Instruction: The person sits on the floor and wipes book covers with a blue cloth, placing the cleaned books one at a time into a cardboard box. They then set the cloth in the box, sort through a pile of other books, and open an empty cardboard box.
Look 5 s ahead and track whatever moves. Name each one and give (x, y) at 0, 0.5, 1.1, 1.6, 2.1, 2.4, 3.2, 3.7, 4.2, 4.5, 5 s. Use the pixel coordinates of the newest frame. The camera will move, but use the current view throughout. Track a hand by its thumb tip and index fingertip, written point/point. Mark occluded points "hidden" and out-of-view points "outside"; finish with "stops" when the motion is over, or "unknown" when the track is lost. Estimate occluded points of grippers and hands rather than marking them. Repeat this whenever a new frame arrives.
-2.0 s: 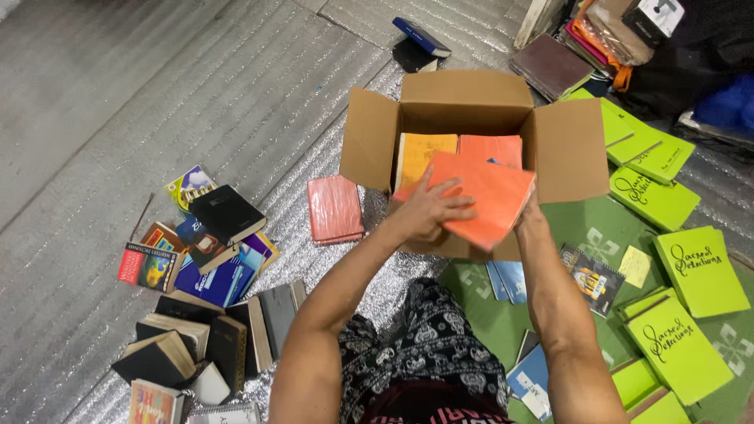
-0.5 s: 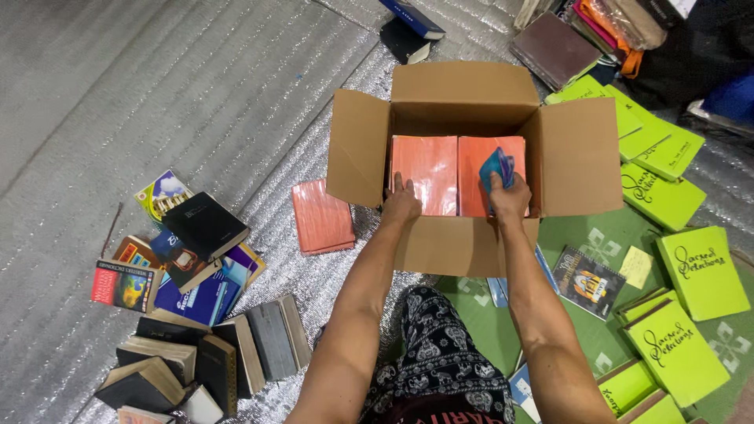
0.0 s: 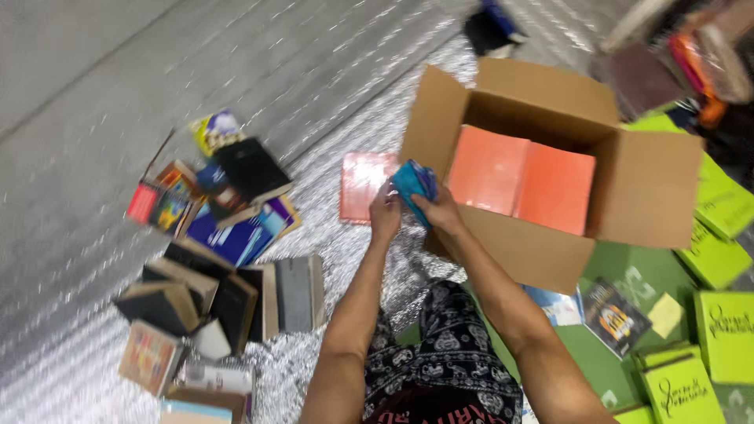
blue cloth: (413, 188) (380, 197) (375, 209) (372, 226) (515, 244) (541, 246) (456, 210) (530, 200) (501, 185) (442, 247) (488, 183)
orange plastic-covered book: (368, 186) (367, 183) (369, 185) (350, 200) (491, 216) (494, 227) (488, 229) stops
left hand: (397, 195)/(392, 176) (357, 206)/(342, 192) (359, 208)/(350, 203) (324, 240)/(324, 225) (463, 253)/(454, 217) (470, 252)/(455, 227) (460, 257)/(445, 227) (456, 259)/(446, 224) (455, 255)/(445, 227) (454, 248)/(445, 224) (457, 257)/(445, 226)
right hand: (409, 194)/(414, 175) (369, 194)/(386, 187) (365, 207)/(370, 202) (369, 227)/(368, 211) (507, 250)/(513, 236) (539, 249)/(554, 239) (459, 224)/(451, 212) (521, 198)/(526, 189) (502, 193)/(502, 179) (454, 262)/(439, 244) (484, 187)/(489, 171)

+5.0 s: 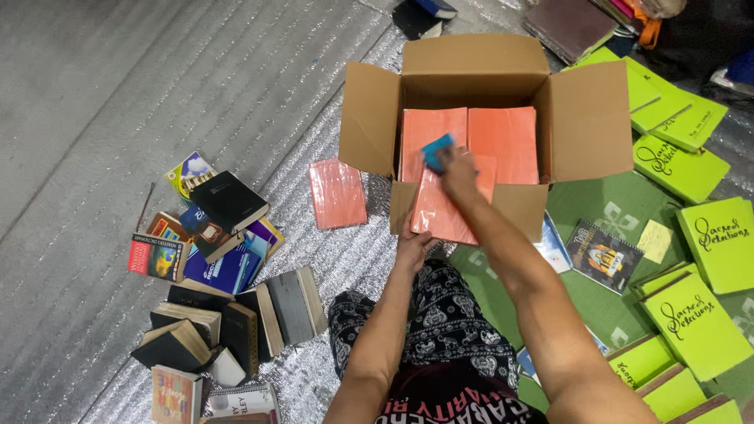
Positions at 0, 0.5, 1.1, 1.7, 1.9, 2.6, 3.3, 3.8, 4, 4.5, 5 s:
blue cloth: (437, 153) (460, 200) (429, 191) (519, 196) (518, 198) (479, 172) (481, 164) (482, 211) (512, 213) (538, 193) (564, 171)
orange plastic-covered book: (454, 198) (462, 190) (469, 169) (463, 196) (463, 198) (456, 200) (458, 202) (472, 202) (506, 189) (518, 181) (509, 144)
left hand: (431, 231)/(414, 206) (439, 214)/(436, 200) (435, 197)/(435, 186) (456, 235)/(470, 217) (448, 238)/(405, 214) (440, 228)/(418, 210) (441, 228)/(424, 207) (454, 231)/(446, 217) (476, 241)/(480, 224) (476, 209)/(465, 182) (487, 169)/(479, 137)
right hand: (434, 158)/(435, 141) (459, 226)/(457, 200) (451, 199)/(437, 181) (496, 191)/(509, 178) (494, 195)/(502, 182) (475, 181)/(473, 165) (479, 180)/(474, 161) (484, 226)/(481, 210) (505, 202)/(501, 196) (535, 198)/(539, 179) (554, 156)/(571, 154)

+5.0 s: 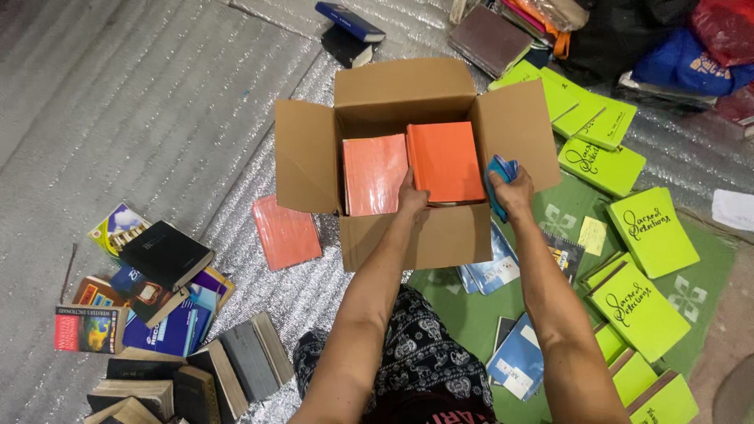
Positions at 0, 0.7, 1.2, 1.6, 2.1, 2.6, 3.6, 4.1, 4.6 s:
blue cloth: (501, 183) (459, 199) (312, 235) (306, 228) (316, 237) (301, 253) (422, 220) (361, 234) (362, 229)
orange plastic-covered book: (286, 231) (286, 231) (286, 231) (283, 219) (295, 220) (281, 234) (387, 210) (387, 209) (396, 221)
left hand: (430, 188)/(419, 157) (435, 194)/(420, 170) (309, 244)/(294, 226) (287, 238)/(263, 229) (290, 248)/(278, 241) (275, 272)/(265, 255) (375, 241)/(352, 216) (373, 250)/(352, 224) (383, 260)/(371, 235)
right hand: (490, 169)/(505, 165) (451, 190)/(460, 182) (300, 242)/(302, 230) (286, 226)/(297, 223) (301, 238)/(314, 232) (283, 249)/(285, 242) (420, 208)/(429, 195) (374, 244)/(364, 230) (371, 247)/(365, 228)

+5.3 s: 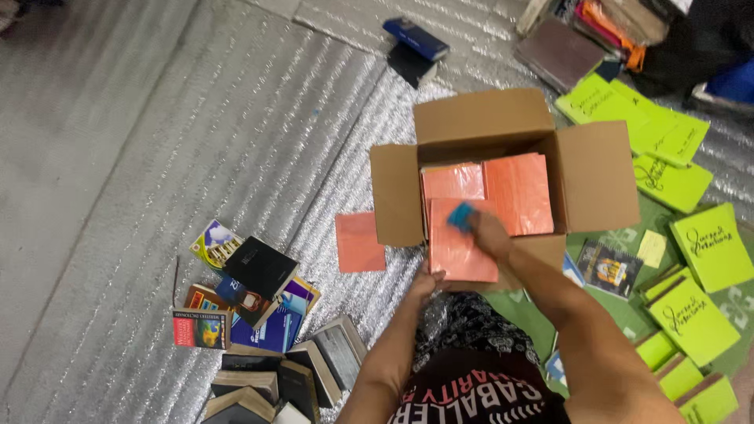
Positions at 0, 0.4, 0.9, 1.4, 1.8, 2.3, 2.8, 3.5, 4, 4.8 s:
blue cloth: (461, 217) (434, 254) (429, 245) (417, 219) (465, 203) (438, 197) (476, 218) (487, 249) (497, 220) (469, 203)
orange plastic-covered book: (462, 240) (463, 233) (455, 224) (455, 224) (454, 226) (457, 227) (461, 208) (452, 230) (445, 227) (445, 232)
left hand: (447, 270)/(439, 251) (448, 265)/(441, 246) (444, 254)/(435, 236) (444, 259)/(425, 235) (445, 259)/(438, 242) (442, 258)/(431, 239) (450, 255)/(447, 237) (451, 267)/(433, 251) (445, 266)/(424, 252) (449, 269)/(420, 248)
right hand: (467, 228)/(457, 221) (443, 274)/(436, 254) (440, 261)/(434, 246) (422, 228)/(415, 225) (474, 213)/(468, 202) (444, 203)/(440, 204) (471, 221)/(472, 206) (479, 250)/(483, 235) (511, 230)/(505, 218) (478, 219)/(467, 204)

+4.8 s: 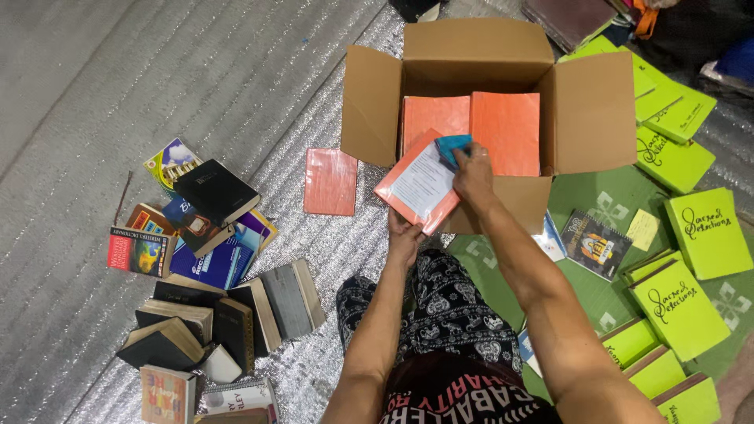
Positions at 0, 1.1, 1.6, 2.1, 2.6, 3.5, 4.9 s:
blue cloth: (452, 148) (450, 157) (451, 178) (409, 208) (478, 146) (469, 141) (365, 183)
orange plastic-covered book: (423, 183) (424, 185) (432, 181) (434, 177) (428, 116) (437, 128) (432, 126)
left hand: (422, 223)/(394, 199) (421, 228)/(395, 201) (422, 223)/(396, 199) (424, 224)/(406, 200) (414, 175)/(413, 160) (427, 163)/(429, 157) (362, 188)/(350, 167)
right hand: (460, 169)/(450, 150) (458, 176)/(446, 163) (458, 199)/(450, 181) (419, 230)/(410, 212) (483, 150)/(485, 130) (475, 148)/(467, 137) (361, 192)/(364, 171)

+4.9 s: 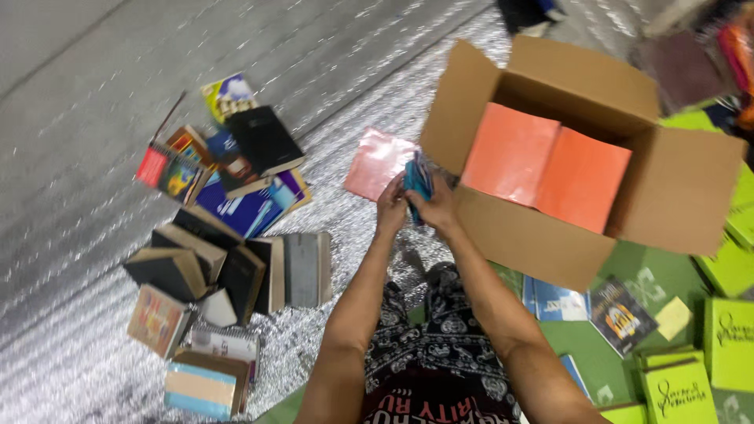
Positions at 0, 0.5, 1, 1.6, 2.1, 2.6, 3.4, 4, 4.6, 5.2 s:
blue cloth: (417, 186) (396, 181) (391, 197) (376, 202) (523, 221) (537, 197) (483, 186) (518, 175) (515, 171) (544, 215)
orange plastic-covered book: (379, 166) (380, 161) (382, 170) (361, 173) (527, 214) (514, 220) (516, 217) (509, 221) (509, 223) (528, 214)
left hand: (413, 190)/(407, 164) (378, 176)/(352, 162) (370, 191)/(356, 178) (345, 218)/(333, 199) (491, 227)/(483, 203) (479, 239)/(472, 216) (476, 233)/(462, 209) (474, 235)/(462, 210) (474, 235)/(464, 209) (487, 224)/(487, 206)
right hand: (411, 194)/(421, 174) (387, 181)/(393, 174) (384, 194)/(389, 186) (385, 210)/(385, 192) (534, 242)/(535, 218) (532, 217)/(538, 196) (485, 215)/(485, 189) (519, 193)/(513, 177) (514, 189)/(511, 175) (545, 246)/(545, 224)

